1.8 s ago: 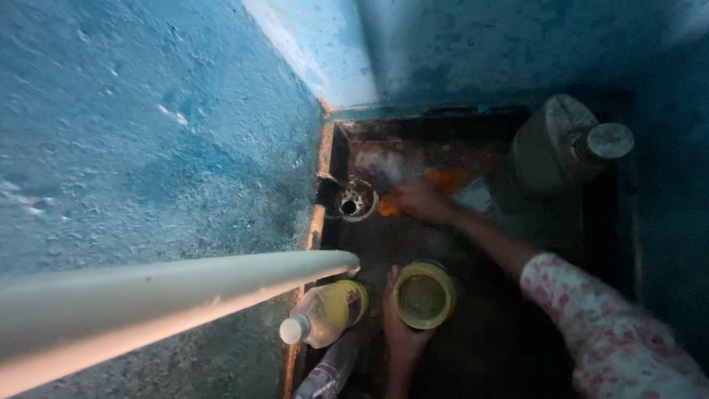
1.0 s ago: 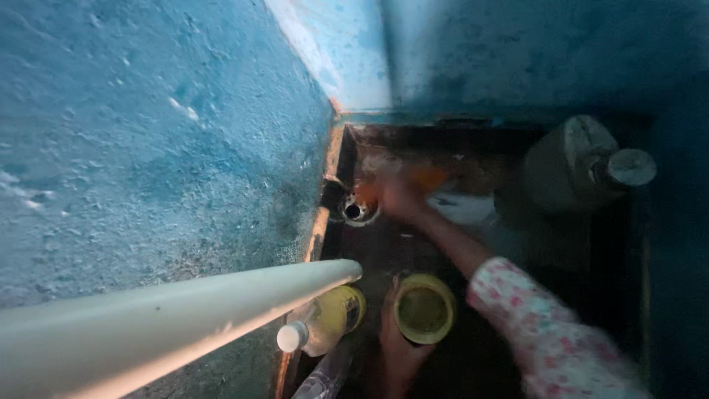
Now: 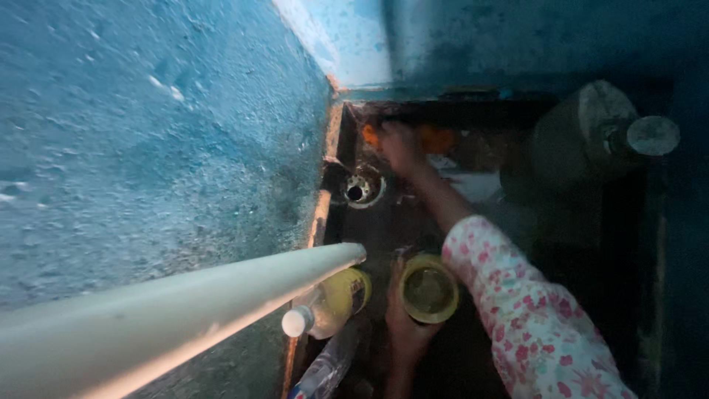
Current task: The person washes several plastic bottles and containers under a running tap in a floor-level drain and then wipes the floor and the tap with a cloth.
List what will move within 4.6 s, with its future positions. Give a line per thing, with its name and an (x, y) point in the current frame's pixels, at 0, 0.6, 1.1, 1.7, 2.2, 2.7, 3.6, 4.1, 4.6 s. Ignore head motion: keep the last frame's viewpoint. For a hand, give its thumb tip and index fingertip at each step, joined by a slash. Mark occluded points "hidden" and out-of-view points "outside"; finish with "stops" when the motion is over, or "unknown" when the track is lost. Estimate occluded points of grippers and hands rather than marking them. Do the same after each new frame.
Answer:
orange scrubbing cloth: (419, 137) (342, 118) (339, 179) (440, 167) (461, 203) (464, 206) (401, 183) (403, 150) (404, 174)
yellow plastic pot: (429, 288) (424, 291) (430, 291) (434, 300) (440, 299) (444, 306) (421, 300) (424, 294) (426, 292)
left hand: (451, 308)/(405, 264) (454, 308)/(416, 266) (452, 306)/(409, 262) (460, 328)/(399, 270) (438, 294)/(408, 266) (459, 326)/(427, 274) (434, 323)/(392, 284) (436, 320)/(397, 280) (438, 315)/(399, 276)
right hand: (378, 137)/(378, 136) (348, 125)/(341, 112) (351, 184)/(352, 176) (436, 191)/(435, 172) (457, 229)/(452, 200) (454, 227)/(457, 205) (378, 197)/(374, 179) (384, 167)/(372, 154) (370, 181)/(368, 169)

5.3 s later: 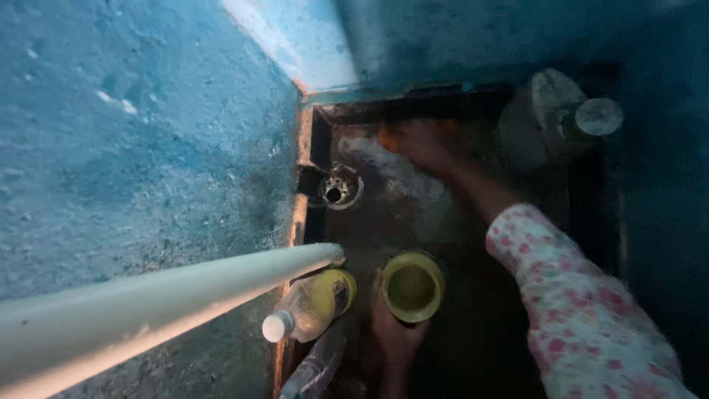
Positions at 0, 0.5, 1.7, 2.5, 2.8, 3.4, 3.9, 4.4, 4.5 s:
orange scrubbing cloth: (410, 133) (422, 147) (371, 156) (371, 179) (392, 161) (367, 171) (343, 174) (317, 178) (314, 182)
right hand: (397, 156)/(397, 151) (401, 169)/(397, 161) (347, 177)/(339, 169) (341, 195)/(337, 188) (372, 178)/(365, 175) (334, 191)/(333, 184) (325, 193)/(323, 179) (317, 181)/(313, 169) (316, 188)/(311, 178)

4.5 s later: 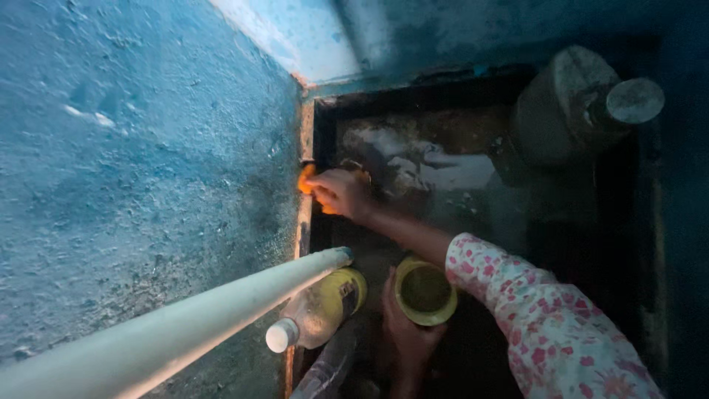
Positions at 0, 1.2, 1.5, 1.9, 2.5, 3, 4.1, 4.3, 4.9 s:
orange scrubbing cloth: (314, 185) (396, 167) (385, 149) (389, 150) (450, 166) (428, 184) (428, 184) (428, 184) (419, 209)
yellow plastic pot: (425, 290) (421, 290) (419, 286) (420, 286) (420, 292) (418, 309) (413, 315) (415, 317) (416, 354)
white drain hose: (191, 318) (191, 318) (191, 318) (191, 318) (191, 318) (191, 318) (142, 231) (140, 207) (186, 133)
left hand: (447, 310)/(392, 272) (441, 310)/(391, 271) (440, 308)/(390, 270) (443, 309)/(392, 271) (443, 314)/(391, 273) (445, 316)/(392, 276) (441, 325)/(390, 286) (439, 330)/(389, 288) (437, 358)/(389, 307)
right hand: (317, 190)/(312, 180) (360, 189)/(357, 184) (345, 187)/(344, 178) (358, 187)/(355, 180) (407, 221)/(396, 196) (360, 260)/(343, 220) (330, 217)/(332, 197) (327, 218)/(329, 199) (415, 221)/(420, 180)

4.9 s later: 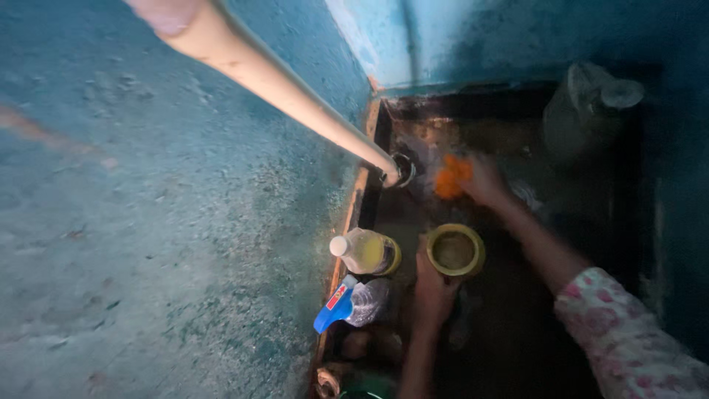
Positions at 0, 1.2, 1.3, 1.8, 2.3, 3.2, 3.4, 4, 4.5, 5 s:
orange scrubbing cloth: (453, 177) (328, 152) (335, 150) (399, 182) (296, 37) (363, 175) (377, 179) (464, 162) (438, 207) (432, 188)
yellow plastic pot: (454, 250) (447, 270) (447, 270) (447, 270) (447, 270) (447, 270) (447, 270) (447, 270) (460, 257) (468, 245)
white drain hose: (290, 94) (299, 81) (309, 86) (324, 114) (338, 161) (307, 102) (305, 97) (312, 108) stops
left hand: (467, 275)/(428, 238) (224, 79)/(208, 51) (244, 72)/(218, 59) (208, 112)/(201, 75) (297, 133)/(298, 104) (312, 178)/(303, 149) (330, 183)/(318, 141) (415, 226)/(399, 240) (469, 283)/(457, 232) (486, 265)/(472, 224)
right hand: (451, 180)/(458, 148) (309, 155)/(314, 119) (322, 156)/(331, 123) (389, 185)/(379, 152) (171, 78)/outside (344, 185)/(342, 133) (364, 196)/(357, 145) (458, 170)/(475, 120) (444, 217)/(437, 198) (437, 187)/(435, 177)

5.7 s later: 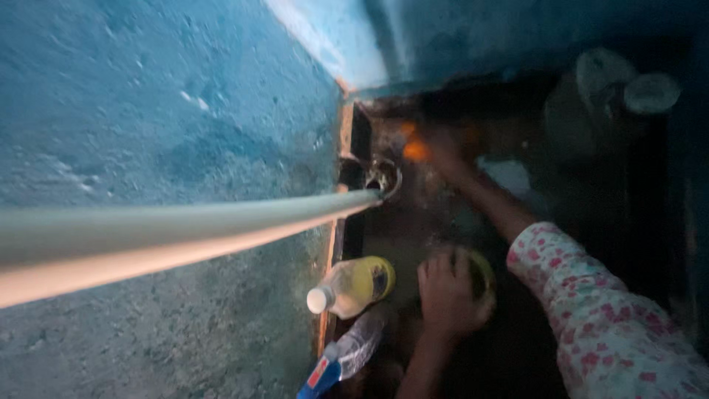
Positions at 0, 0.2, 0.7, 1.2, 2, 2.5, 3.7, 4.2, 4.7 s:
orange scrubbing cloth: (427, 142) (427, 176) (452, 153) (460, 153) (458, 151) (379, 141) (436, 157) (438, 151) (430, 204)
yellow plastic pot: (468, 280) (448, 277) (440, 262) (446, 233) (419, 239) (414, 256) (410, 255) (415, 260) (415, 261)
left hand: (489, 302)/(464, 254) (472, 302)/(416, 266) (459, 278)/(410, 246) (422, 221)/(423, 218) (438, 256)/(392, 225) (436, 269)/(389, 246) (433, 271)/(384, 250) (437, 269)/(388, 247) (437, 270)/(391, 248)
right hand: (419, 157)/(417, 148) (423, 184)/(411, 172) (449, 165)/(445, 147) (459, 170)/(453, 146) (432, 164)/(429, 141) (365, 145)/(359, 136) (428, 147)/(429, 142) (424, 159)/(426, 154) (427, 217)/(424, 204)

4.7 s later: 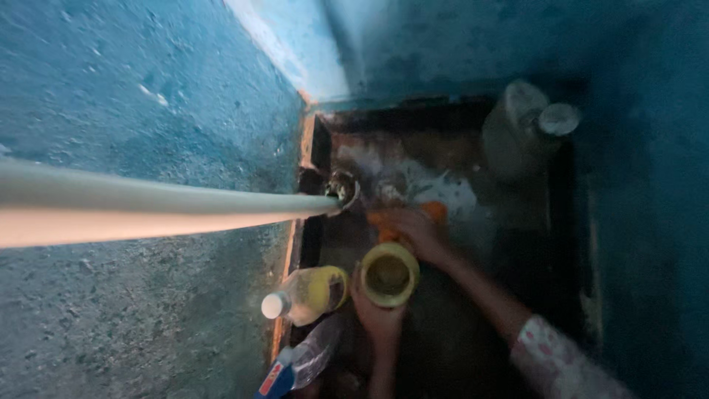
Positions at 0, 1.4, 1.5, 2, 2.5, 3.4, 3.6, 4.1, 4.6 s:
orange scrubbing cloth: (405, 218) (416, 222) (416, 222) (415, 215) (477, 155) (475, 150) (438, 184) (440, 186) (532, 138)
yellow plastic pot: (389, 274) (398, 265) (397, 266) (393, 268) (393, 263) stops
large grey plastic jug: (524, 131) (373, 129) (354, 130) (347, 123) stops
right hand: (401, 231)/(399, 218) (386, 152)/(405, 114) (365, 152)/(380, 112) (402, 230)/(395, 221) (482, 169)/(482, 152) (448, 175)/(462, 150) (433, 190)/(441, 163) (437, 194)/(444, 170) (502, 149)/(518, 131)

